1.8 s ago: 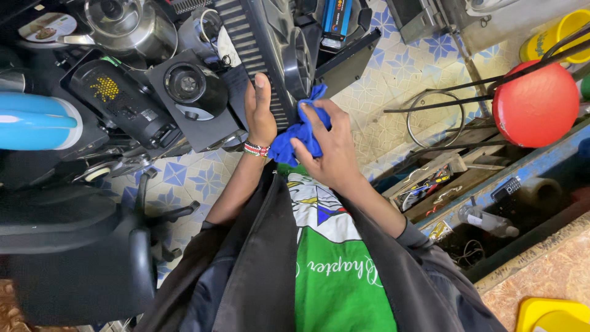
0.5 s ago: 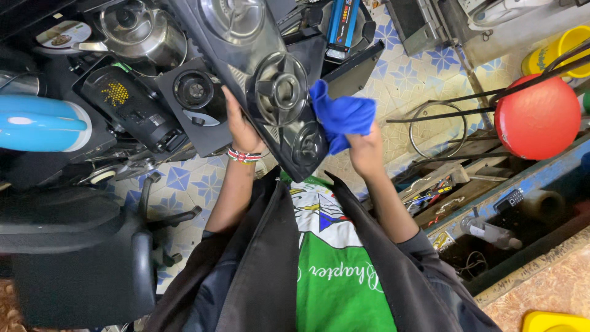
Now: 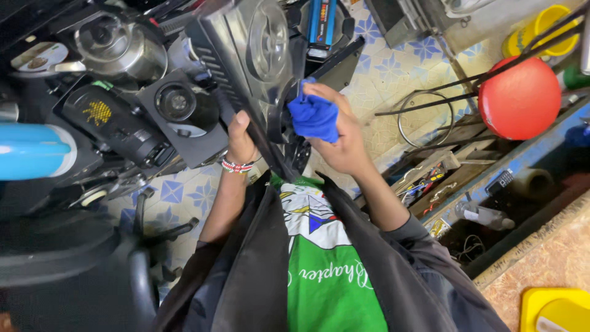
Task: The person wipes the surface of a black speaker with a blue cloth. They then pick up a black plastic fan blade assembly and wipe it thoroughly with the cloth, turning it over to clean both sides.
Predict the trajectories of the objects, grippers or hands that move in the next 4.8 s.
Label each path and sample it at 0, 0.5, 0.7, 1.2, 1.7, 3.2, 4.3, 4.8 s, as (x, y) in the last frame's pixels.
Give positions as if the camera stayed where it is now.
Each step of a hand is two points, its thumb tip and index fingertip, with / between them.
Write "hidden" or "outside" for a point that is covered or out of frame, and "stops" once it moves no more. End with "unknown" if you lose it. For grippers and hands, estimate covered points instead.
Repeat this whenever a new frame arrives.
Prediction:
tall black speaker: (258, 83) (298, 93) (313, 102) (289, 89) (261, 94) (274, 99) (287, 100) (251, 94)
blue cloth: (313, 116) (333, 127) (316, 160) (331, 120) (342, 123) (331, 118) (321, 137) (327, 134)
left hand: (247, 118)/(258, 104) (277, 142)/(280, 93) (284, 152)/(285, 92) (270, 139)/(279, 108) (244, 124)/(251, 135) (256, 134)/(266, 109) (269, 139)/(280, 110) (246, 128)/(254, 109)
right hand: (301, 134)/(308, 94) (310, 137)/(315, 105) (309, 131)/(313, 110) (327, 111)/(327, 108) (340, 120)/(350, 104) (323, 117)/(327, 119) (313, 140)/(310, 123) (324, 135)/(327, 115)

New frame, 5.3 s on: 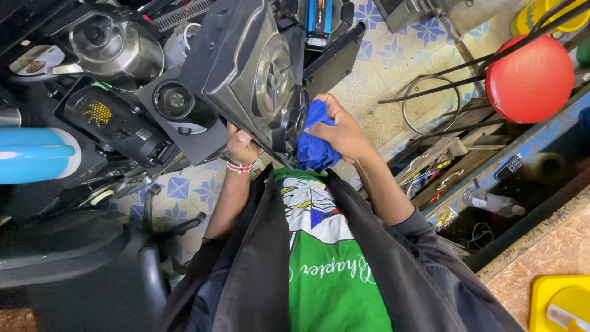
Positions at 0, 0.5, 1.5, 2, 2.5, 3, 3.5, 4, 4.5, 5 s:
tall black speaker: (254, 88) (271, 90) (277, 92) (254, 86) (247, 85) (258, 89) (265, 91) (270, 92) (260, 85) (261, 84)
blue cloth: (316, 138) (307, 153) (313, 148) (317, 115) (322, 115) (307, 122) (314, 112) (309, 114) (299, 137) (305, 127)
left hand: (253, 138)/(241, 99) (262, 147)/(255, 99) (264, 136)/(267, 106) (245, 111)/(263, 117) (227, 105)/(237, 119) (241, 111)/(246, 128) (251, 113)/(259, 105) (256, 106)/(270, 92) (244, 105)/(248, 92) (247, 106)/(247, 87)
right hand: (308, 131)/(314, 110) (300, 140)/(299, 125) (300, 147)/(301, 127) (318, 119)/(328, 95) (331, 109)/(334, 83) (296, 134)/(297, 110) (311, 117)/(303, 99) (310, 129)/(294, 107) (298, 138)/(292, 119) (294, 135)/(294, 119)

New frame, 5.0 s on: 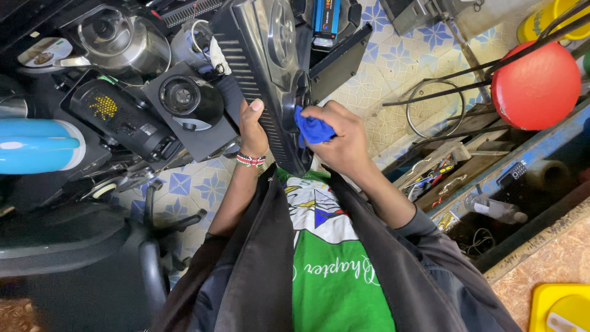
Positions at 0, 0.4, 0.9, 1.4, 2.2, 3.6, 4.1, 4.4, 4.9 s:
tall black speaker: (269, 81) (260, 82) (272, 82) (266, 82) (274, 88) (280, 64) (274, 79) (290, 94) (279, 95)
blue cloth: (313, 126) (310, 134) (306, 121) (307, 116) (317, 99) (301, 94) (313, 93) (339, 89) (356, 67)
left hand: (254, 103)/(256, 84) (255, 103)/(245, 74) (266, 108)/(258, 74) (263, 117)/(256, 84) (252, 121)/(258, 90) (272, 114)/(277, 88) (266, 120)/(266, 88) (267, 131)/(280, 93) (249, 117)/(272, 100)
right hand: (302, 134)/(303, 118) (303, 139)/(305, 127) (302, 123)/(304, 101) (307, 111)/(316, 101) (309, 98)/(313, 92) (292, 143)/(287, 99) (283, 137)/(293, 120) (311, 122)/(312, 77) (392, 63)/(350, 37)

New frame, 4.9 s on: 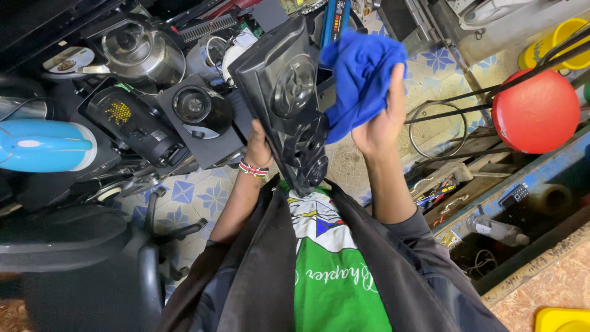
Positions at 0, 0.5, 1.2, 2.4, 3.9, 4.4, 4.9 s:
tall black speaker: (286, 106) (300, 120) (283, 100) (288, 119) (246, 88) (244, 78) (228, 94)
blue cloth: (360, 81) (293, 58) (322, 64) (307, 76) (318, 132) (317, 127) (345, 166)
left hand: (257, 126)/(279, 111) (287, 144)/(290, 114) (276, 123)/(279, 93) (274, 130)/(288, 103) (202, 94)/(223, 72) (247, 105)/(238, 89) (206, 113)/(217, 104)
right hand: (392, 78)/(354, 54) (303, 99)/(303, 38) (313, 98)/(294, 108) (297, 123)/(293, 116) (294, 165)/(308, 105) (301, 142)/(310, 106) (343, 176)/(348, 176)

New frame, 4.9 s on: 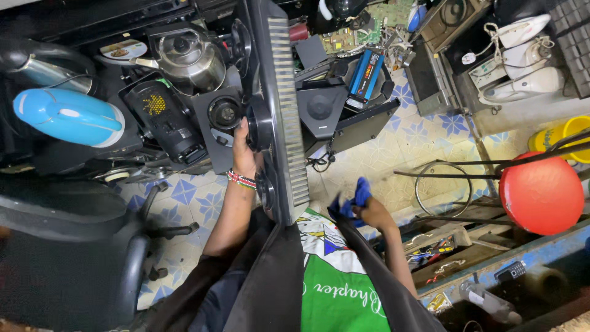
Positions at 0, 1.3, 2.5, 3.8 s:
tall black speaker: (272, 111) (309, 126) (284, 105) (307, 101)
blue cloth: (356, 201) (332, 146) (331, 167) (342, 155)
left hand: (248, 122)/(259, 117) (296, 140)/(317, 137) (277, 124)/(285, 117) (306, 156)/(286, 105)
right hand: (352, 210)/(356, 211) (337, 148)/(355, 102) (332, 172)/(328, 144) (319, 180)/(337, 144)

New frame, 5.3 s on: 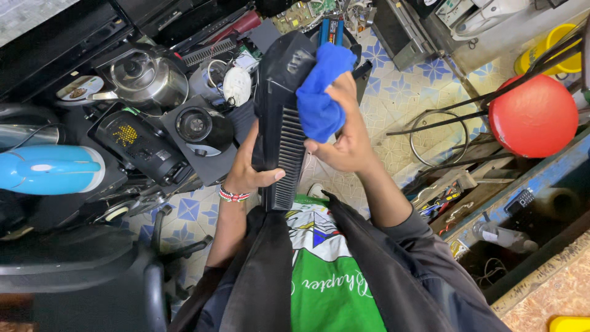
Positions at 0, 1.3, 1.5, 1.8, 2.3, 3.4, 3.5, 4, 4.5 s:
tall black speaker: (284, 120) (302, 138) (301, 132) (294, 119) (261, 112) (251, 117) (253, 117) (261, 110) (269, 107)
blue cloth: (323, 90) (353, 85) (348, 67) (330, 127) (302, 154) (322, 136) (330, 136) (370, 133) (322, 134)
left hand: (287, 173)/(276, 114) (292, 183)/(284, 119) (293, 178)/(281, 113) (298, 166)/(269, 104) (271, 137)/(231, 97) (208, 129)/(252, 103) (214, 132)/(252, 106) (225, 121)/(251, 103) (261, 134)/(259, 111)
right hand: (305, 150)/(325, 98) (340, 120)/(344, 77) (368, 93)/(331, 56) (338, 108)/(307, 97) (300, 152)/(281, 144) (322, 145)/(327, 154) (331, 137)/(332, 150) (415, 122)/(394, 101) (321, 173)/(313, 159)

